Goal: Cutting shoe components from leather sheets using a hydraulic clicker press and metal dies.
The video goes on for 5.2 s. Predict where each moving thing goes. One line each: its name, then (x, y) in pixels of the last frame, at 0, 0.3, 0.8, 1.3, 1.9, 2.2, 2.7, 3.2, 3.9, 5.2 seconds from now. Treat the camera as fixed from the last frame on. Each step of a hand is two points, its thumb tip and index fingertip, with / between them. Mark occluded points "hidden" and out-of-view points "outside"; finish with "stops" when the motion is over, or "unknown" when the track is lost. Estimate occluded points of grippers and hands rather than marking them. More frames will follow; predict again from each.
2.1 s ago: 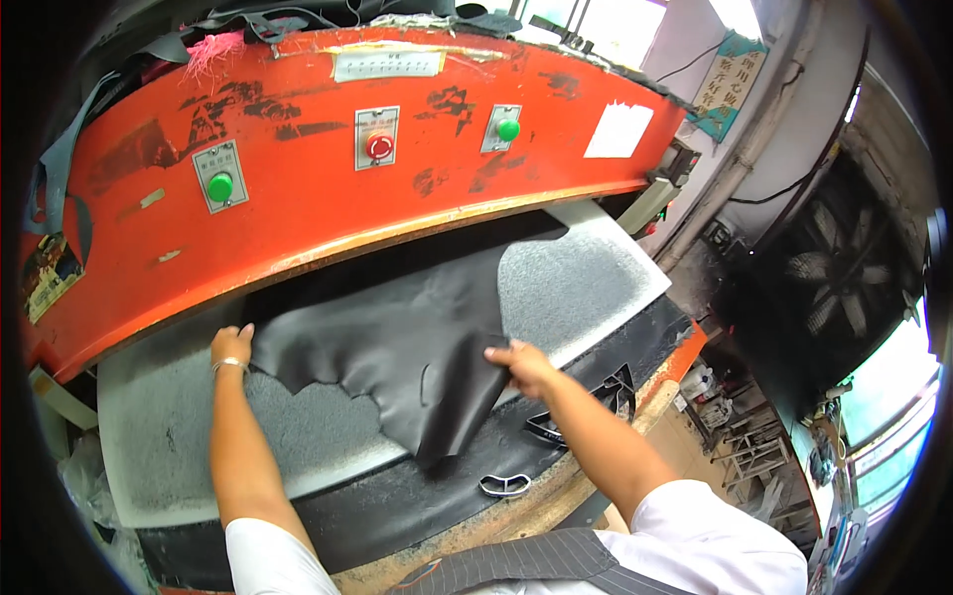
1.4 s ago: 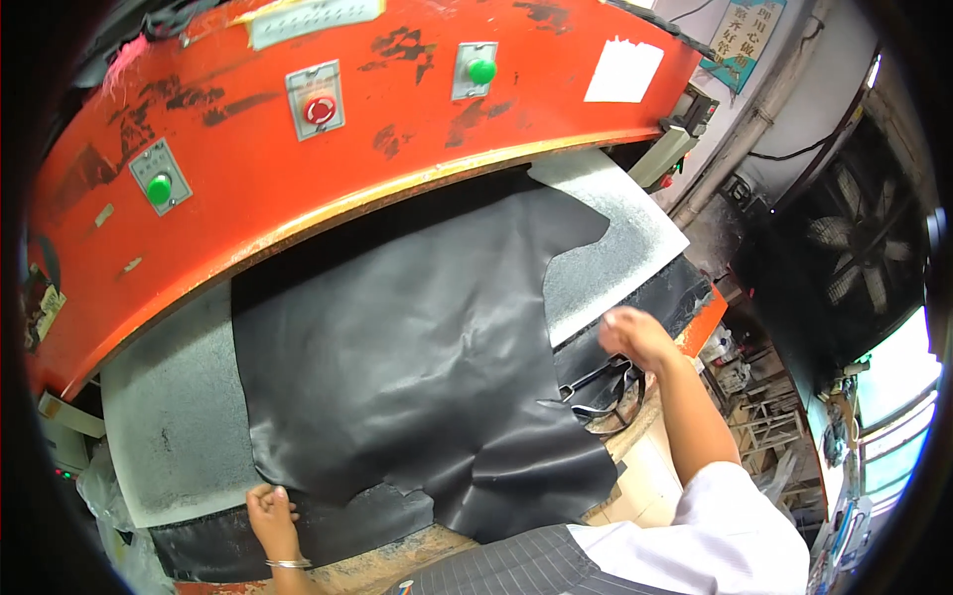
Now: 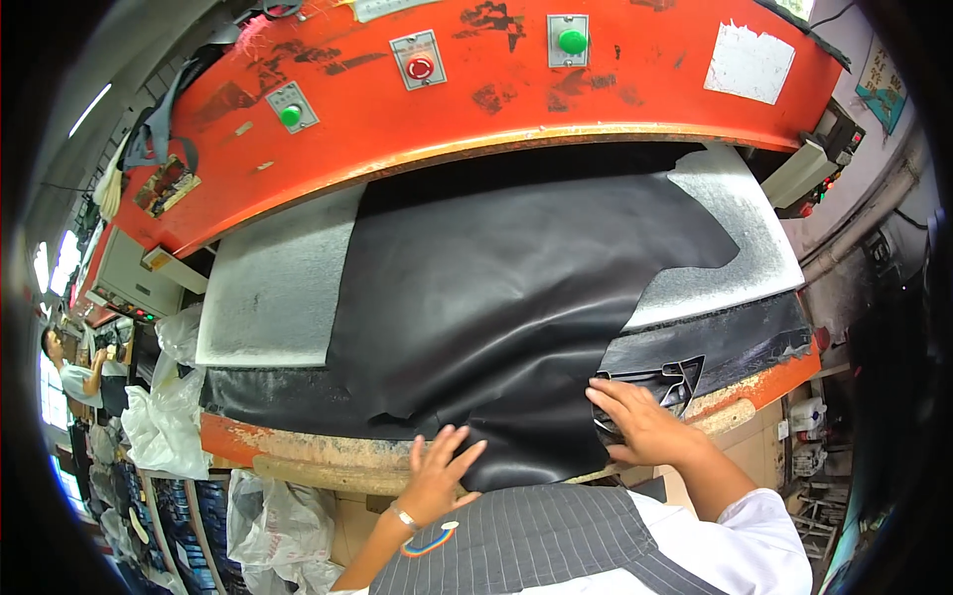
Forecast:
black leather sheet: (506, 297) (512, 289) (540, 275) (540, 285) (468, 288) (457, 290) (508, 291) (511, 295) (504, 309) (505, 278)
left hand: (475, 494)/(474, 443) (508, 476)/(511, 460) (331, 264)/(337, 268) (389, 176)/(382, 174) (296, 212)/(309, 205) (295, 250)/(288, 256) (364, 308)/(359, 309) (367, 256)/(356, 274) (351, 217)/(341, 221) (402, 287)/(397, 253)
right hand: (612, 440)/(593, 393) (622, 402)/(596, 393) (681, 269)/(692, 265) (663, 259)/(685, 266) (605, 214)/(616, 224) (587, 211)/(595, 216) (680, 190)/(679, 205) (636, 217)/(643, 226) (632, 193)/(646, 200) (560, 254)/(573, 222)

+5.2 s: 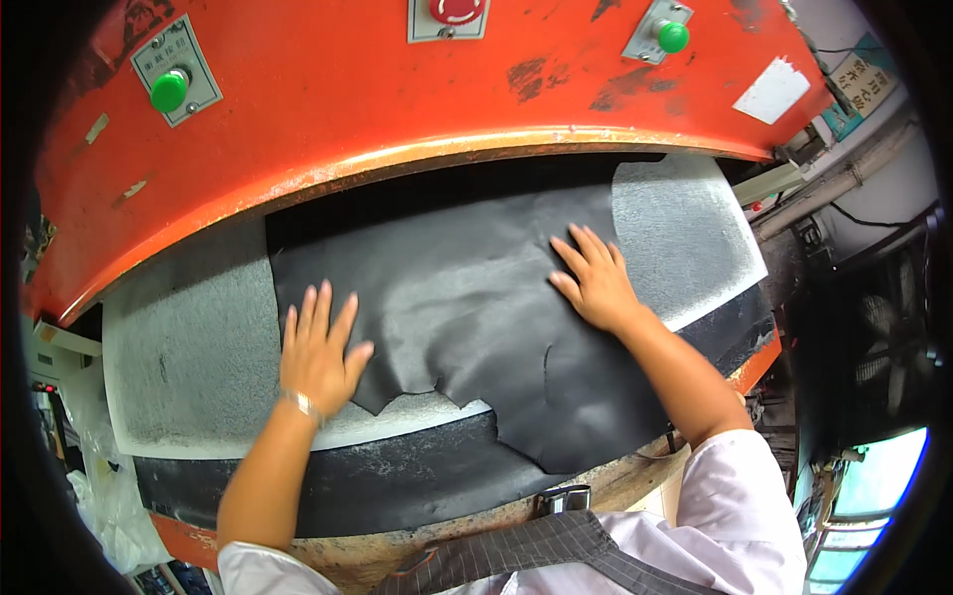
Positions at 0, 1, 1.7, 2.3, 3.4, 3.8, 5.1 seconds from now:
black leather sheet: (469, 297) (448, 265) (472, 253) stops
large curved metal cutting die: (611, 426) (611, 426) (658, 430) (657, 411) (372, 338) (377, 331) (395, 360)
small oval metal cutting die: (564, 500) (564, 500) (552, 482) (445, 494) stops
left hand: (362, 347)/(345, 297) (387, 421)/(362, 378) (535, 482)/(524, 459) (372, 427)/(354, 415) (318, 352)/(274, 317) (310, 333)/(265, 294) (260, 355)/(259, 339)
right hand: (556, 277)/(568, 237) (624, 344)/(638, 319) (658, 436)/(653, 379) (642, 440)/(645, 404) (420, 376)/(417, 335) (439, 358)/(455, 301) (492, 193)/(527, 113)

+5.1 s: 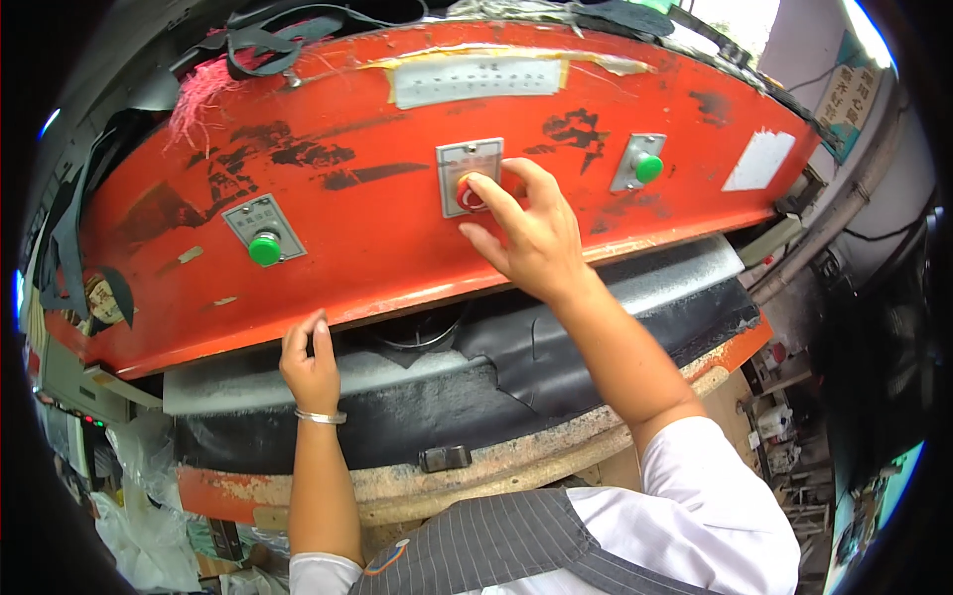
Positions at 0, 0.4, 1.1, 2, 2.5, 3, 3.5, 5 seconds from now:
large curved metal cutting die: (414, 330) (414, 330) (414, 330) (414, 330) (464, 424) (479, 387) (502, 375) (491, 391)
small oval metal cutting die: (445, 458) (445, 458) (427, 449) outside stops
sliding press table with grey cutting board: (462, 372) (462, 372) (461, 390) (451, 405) (480, 466) stops
left hand: (321, 327)/(321, 317) (302, 266)/(297, 290) (425, 462)/(411, 442) (439, 542)/(421, 545) (437, 507)/(421, 475) (416, 508)/(398, 477) (443, 485)/(425, 461) (435, 487)/(421, 472)
right hand: (481, 228)/(498, 182) (623, 140)/(668, 112) (515, 467)/(509, 430) (562, 527)/(554, 502) (400, 460)/(402, 447) (537, 347)/(547, 335) (554, 359)/(561, 356) (580, 415)/(578, 368)

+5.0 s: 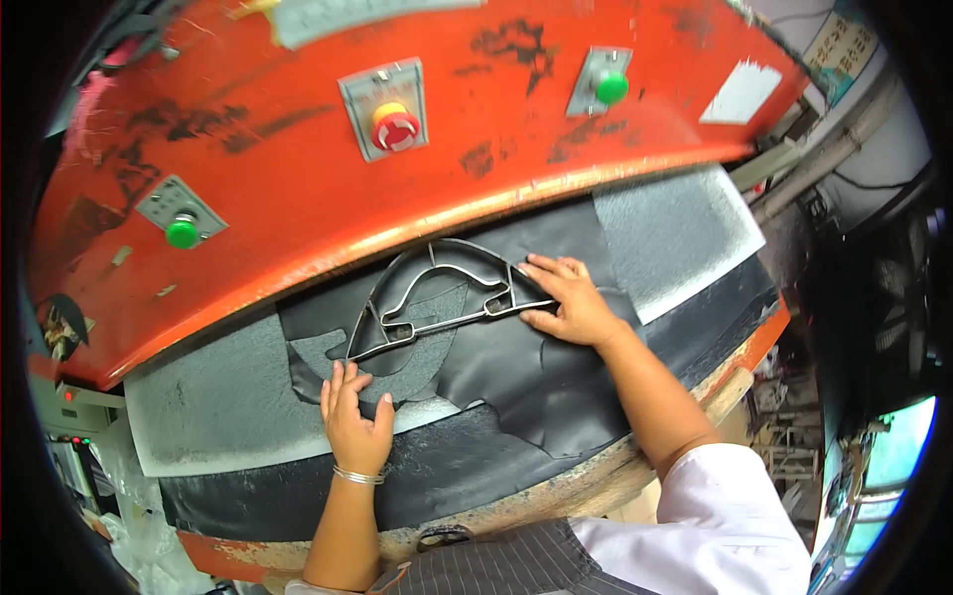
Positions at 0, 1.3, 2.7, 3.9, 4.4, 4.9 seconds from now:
large curved metal cutting die: (439, 297) hidden (548, 324) (538, 329) (537, 340) (546, 347)
sliding press table with grey cutting board: (454, 387) (471, 370) (544, 393) stops
left hand: (383, 399)/(367, 383) (403, 544)/(396, 545) (542, 459)/(505, 434) (543, 419)/(534, 409) (547, 420)/(539, 411) (566, 426)/(559, 424)
right hand: (529, 318)/(524, 267) (506, 518)/(500, 503) (621, 309)/(569, 325) (581, 330)/(585, 289) (593, 344)/(600, 293) (590, 420)/(593, 391)

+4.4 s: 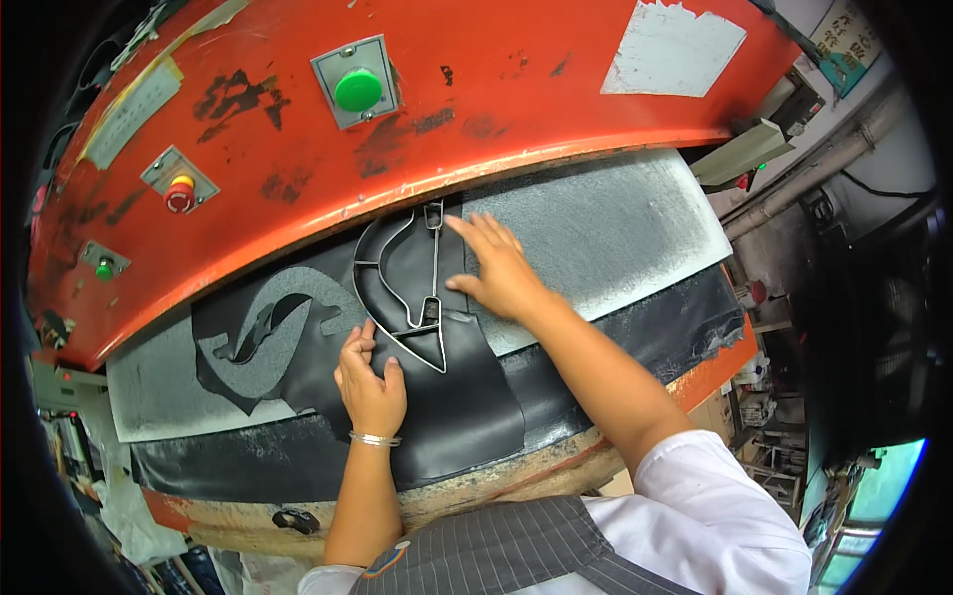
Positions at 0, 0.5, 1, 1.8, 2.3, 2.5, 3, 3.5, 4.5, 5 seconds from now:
large curved metal cutting die: (405, 283) (410, 289) (394, 278) (416, 274) (427, 281) (427, 281) (427, 281) (427, 281) (604, 451) (662, 505)
sliding press table with grey cutting board: (432, 342) (432, 342) (432, 342) (432, 342) (432, 342) (432, 342) (354, 365) (379, 370) (343, 298) (343, 298)
left hand: (389, 362)/(373, 347) (404, 372)/(390, 364) (376, 357)/(372, 349) (392, 355)/(380, 343) (134, 367)/(122, 359) (76, 421)/(74, 435) (395, 510)/(380, 499) (457, 524)/(448, 523) (554, 539)/(538, 505) (636, 562)/(638, 544)
right hand: (447, 284)/(455, 227) (435, 372)/(436, 335) (433, 375)/(439, 327) (429, 370)/(428, 351) (435, 322)/(462, 239) (392, 276)/(461, 210) (469, 508)/(461, 473) (497, 524)/(492, 500) (608, 555)/(618, 538) (664, 569)/(655, 551)

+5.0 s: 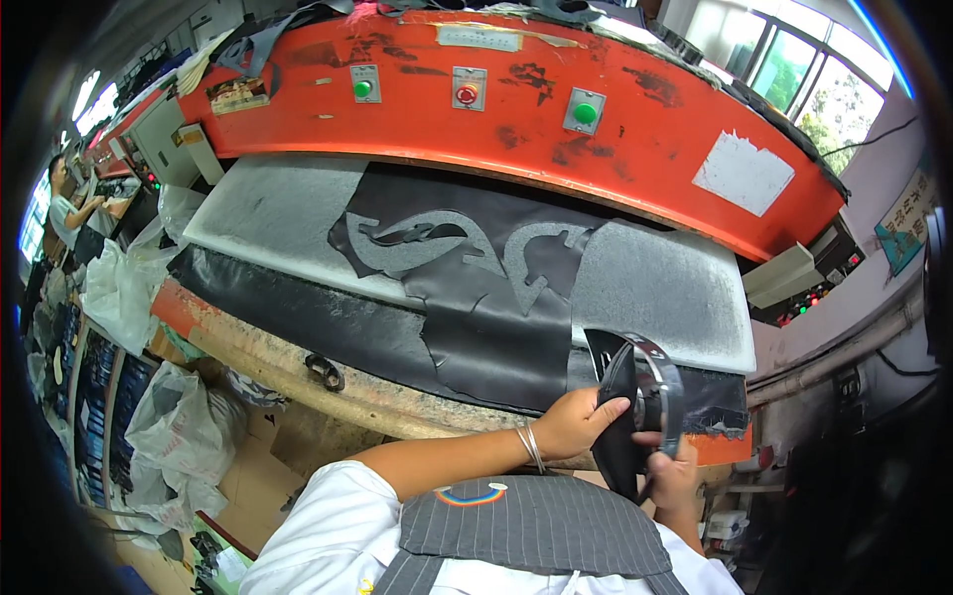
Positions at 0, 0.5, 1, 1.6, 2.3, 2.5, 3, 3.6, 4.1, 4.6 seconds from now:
large curved metal cutting die: (655, 399) (671, 377) (651, 334) (630, 293) (625, 244) stops
medium angular metal cutting die: hidden hidden hidden hidden (662, 46) (647, 63) (598, 121) (560, 184) (563, 186) (566, 194)
bunch of cut black leather pieces: (614, 416) (382, 445) outside hidden hidden hidden hidden hidden hidden hidden
left hand: (625, 404)/(627, 415) (353, 429)/(379, 436) outside (247, 383)/(254, 380) (381, 228)/(365, 214) (380, 230)/(366, 220) (388, 217)/(381, 205) (533, 190)/(535, 165) (533, 191)/(537, 164) (528, 186)/(538, 176)
right hand: (651, 459)/(642, 435) (668, 381)/(657, 367) (538, 343)/(544, 332) (586, 299)/(607, 300) (652, 47)/(673, 44) (660, 54)/(678, 54) (598, 148)/(610, 152) (561, 208)/(572, 200) (577, 196)/(592, 200) (585, 181)/(575, 178)

